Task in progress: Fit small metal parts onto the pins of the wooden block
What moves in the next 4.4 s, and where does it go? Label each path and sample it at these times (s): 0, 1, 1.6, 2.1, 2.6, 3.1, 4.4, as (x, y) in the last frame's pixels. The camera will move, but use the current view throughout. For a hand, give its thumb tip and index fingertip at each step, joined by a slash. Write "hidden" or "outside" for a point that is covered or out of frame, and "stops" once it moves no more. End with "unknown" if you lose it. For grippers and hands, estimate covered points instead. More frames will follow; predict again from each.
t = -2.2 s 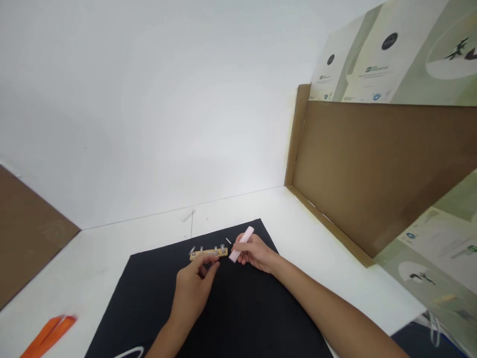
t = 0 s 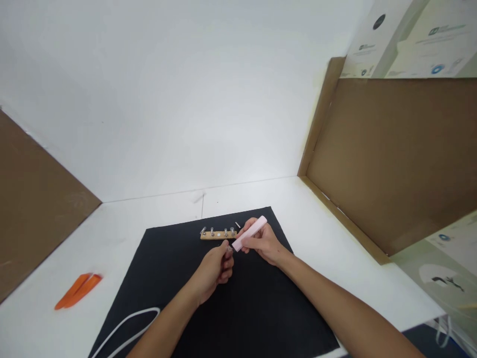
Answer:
pink nail buffer stick: (250, 234) (252, 229) (252, 233) (253, 230) (255, 229) (252, 232) (257, 224)
right hand: (242, 240)/(246, 230) (241, 234)/(248, 228) (241, 234)/(247, 229) (242, 233)/(248, 227) (243, 232)/(250, 226) (242, 234)/(248, 228) (247, 226)/(253, 220)

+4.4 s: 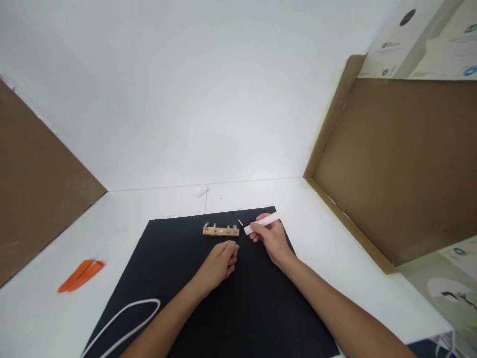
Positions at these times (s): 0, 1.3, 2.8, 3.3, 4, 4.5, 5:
pink nail buffer stick: (262, 223) (258, 226) (261, 224) (255, 232) (260, 226) (259, 231) (255, 234)
right hand: (251, 224)/(257, 219) (247, 229)/(253, 223) (250, 224)/(257, 219) (246, 236)/(251, 229) (249, 228)/(255, 223) (248, 233)/(253, 228) (244, 237)/(250, 230)

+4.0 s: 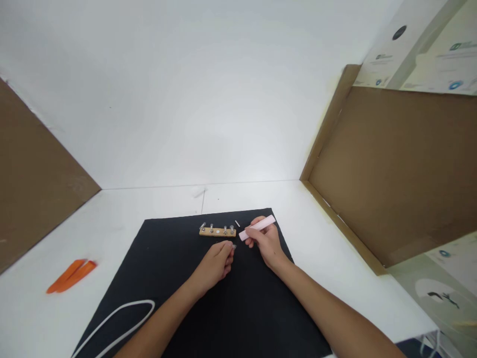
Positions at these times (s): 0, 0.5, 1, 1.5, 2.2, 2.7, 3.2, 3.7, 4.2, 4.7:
pink nail buffer stick: (257, 228) (256, 232) (252, 235) (254, 232) (253, 240) (259, 229) stops
small metal peg with clear tip: (234, 247) (234, 246) (233, 246) (234, 245) (233, 245) (219, 231) stops
left hand: (237, 240)/(232, 255) (236, 240)/(232, 255) (234, 241)/(232, 254) (235, 241)/(232, 255) (235, 240)/(231, 255) (219, 228)/(220, 237) (226, 235)/(224, 232) (218, 231)/(219, 229) (218, 233)/(218, 229) (220, 242)/(219, 237)
right hand: (246, 229)/(252, 224) (245, 234)/(251, 229) (241, 238)/(247, 231) (243, 235)/(249, 229) (241, 243)/(248, 237) (247, 232)/(254, 228) (248, 231)/(254, 227) stops

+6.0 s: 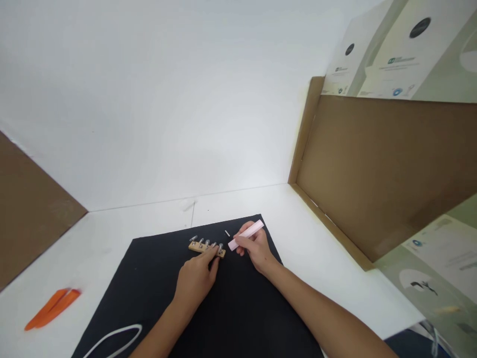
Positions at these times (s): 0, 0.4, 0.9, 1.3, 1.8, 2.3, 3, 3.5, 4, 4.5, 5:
small metal peg with clear tip: (214, 246) (214, 246) (213, 243) (212, 241) (213, 241) (216, 247) (222, 251) (219, 249) (223, 249) (224, 254) (227, 254)
left hand: (215, 258)/(219, 247) (216, 254)/(218, 248) (212, 253)/(218, 245) (210, 253)/(217, 243) (209, 253)/(217, 243) (214, 254)/(218, 247) (223, 254)/(222, 252) (219, 247)/(223, 247) (222, 251)/(224, 250) (227, 255)/(228, 258) (228, 256)/(229, 258)

